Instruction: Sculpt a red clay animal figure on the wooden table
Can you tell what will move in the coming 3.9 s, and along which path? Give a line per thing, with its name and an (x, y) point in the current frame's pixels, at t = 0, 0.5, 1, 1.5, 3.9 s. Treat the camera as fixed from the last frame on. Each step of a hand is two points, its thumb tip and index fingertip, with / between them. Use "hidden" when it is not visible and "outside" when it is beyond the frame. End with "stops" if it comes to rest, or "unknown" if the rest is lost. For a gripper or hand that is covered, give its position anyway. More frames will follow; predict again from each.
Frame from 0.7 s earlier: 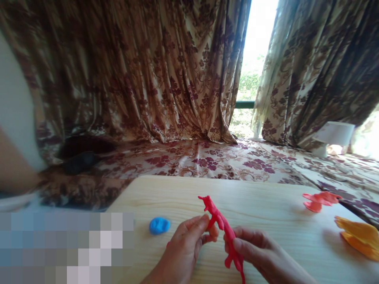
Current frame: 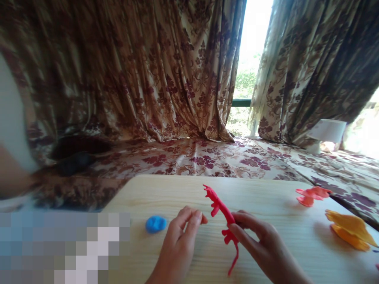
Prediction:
red clay animal figure: (226, 213) (221, 219) (218, 221) (226, 213) (220, 225)
left hand: (200, 212)/(205, 228) (208, 220)/(210, 231) (210, 220)/(209, 230) (205, 222)/(205, 220) (204, 223)/(210, 217)
right hand: (227, 225)/(225, 232) (225, 231)/(222, 235) (222, 235)/(220, 241) (226, 224)/(222, 233) unknown

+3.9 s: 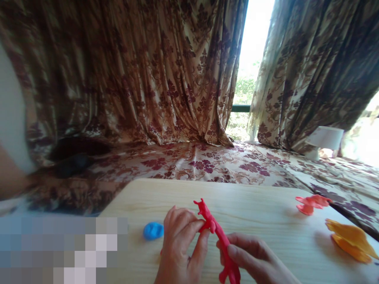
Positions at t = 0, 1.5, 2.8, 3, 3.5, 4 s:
red clay animal figure: (220, 234) (208, 235) (202, 236) stops
left hand: (204, 231)/(210, 224) (208, 232)/(216, 226) (221, 236)/(226, 238) (223, 238)/(228, 235) (236, 241)/(237, 244) (236, 239)/(237, 246)

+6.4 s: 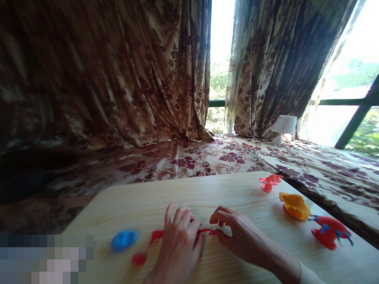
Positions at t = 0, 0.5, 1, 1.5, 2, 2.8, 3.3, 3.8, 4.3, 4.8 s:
red clay animal figure: (174, 234) (176, 234) (183, 227) (182, 227) (181, 224) (181, 225) (181, 225) (181, 232) (183, 235) (185, 235)
left hand: (200, 231)/(204, 232) (196, 231)/(200, 224) (186, 230)/(190, 233) (191, 225)/(195, 230) (189, 220)/(192, 225) (186, 225)/(191, 224) (184, 226)/(191, 226) (189, 232)/(193, 236) (191, 234)/(196, 238) (167, 217)/(171, 211)
right hand: (222, 233)/(211, 229) (218, 236)/(212, 237) (211, 231)/(208, 229) (213, 214)/(209, 217) (221, 198)/(217, 202) (218, 221)/(215, 228) (218, 222)/(212, 224) (215, 225)/(228, 243) (220, 220)/(217, 225) (220, 211)/(215, 214)

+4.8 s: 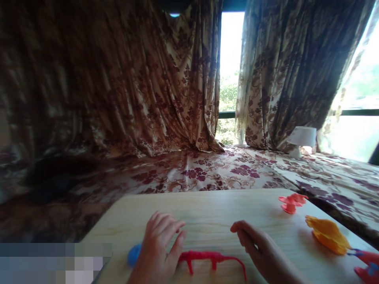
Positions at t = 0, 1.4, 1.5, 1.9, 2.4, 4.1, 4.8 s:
red clay animal figure: (202, 256) (207, 248) (206, 251) (211, 253) (221, 240) (210, 274) (207, 275)
right hand: (238, 231)/(232, 235) (221, 250)/(216, 250) (219, 253)/(212, 251) (215, 258)/(209, 251) (220, 245)/(216, 250) (206, 283)/outside (208, 283)/outside

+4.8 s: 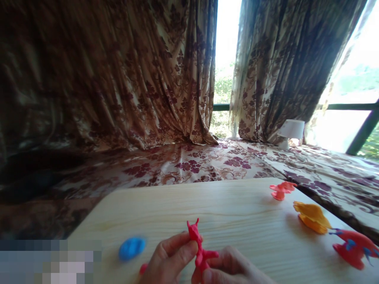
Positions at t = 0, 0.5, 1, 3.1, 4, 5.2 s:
red clay animal figure: (203, 264) (201, 267) (202, 269) hidden (206, 239) (205, 231)

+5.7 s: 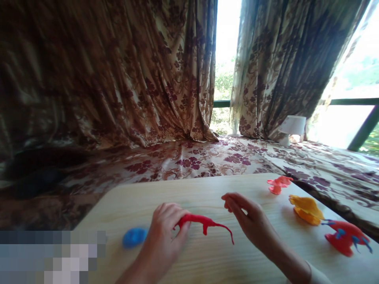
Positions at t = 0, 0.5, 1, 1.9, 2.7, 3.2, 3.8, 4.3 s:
red clay animal figure: (192, 218) (191, 222) (191, 221) (185, 221) (184, 226) (186, 227) (191, 222) (195, 231)
left hand: (189, 220)/(193, 219) (198, 224)/(202, 214) (196, 222)/(204, 216) (195, 209)/(198, 210) (197, 208)/(200, 215) (198, 210)/(202, 215) (195, 223)/(202, 220) (201, 226)/(202, 229)
right hand: (227, 202)/(221, 203) (230, 212)/(226, 219) (225, 210)/(219, 213) (228, 206)/(228, 218) (226, 214)/(221, 218) (224, 214)/(221, 222) (227, 214)/(218, 215) (225, 214)/(220, 216)

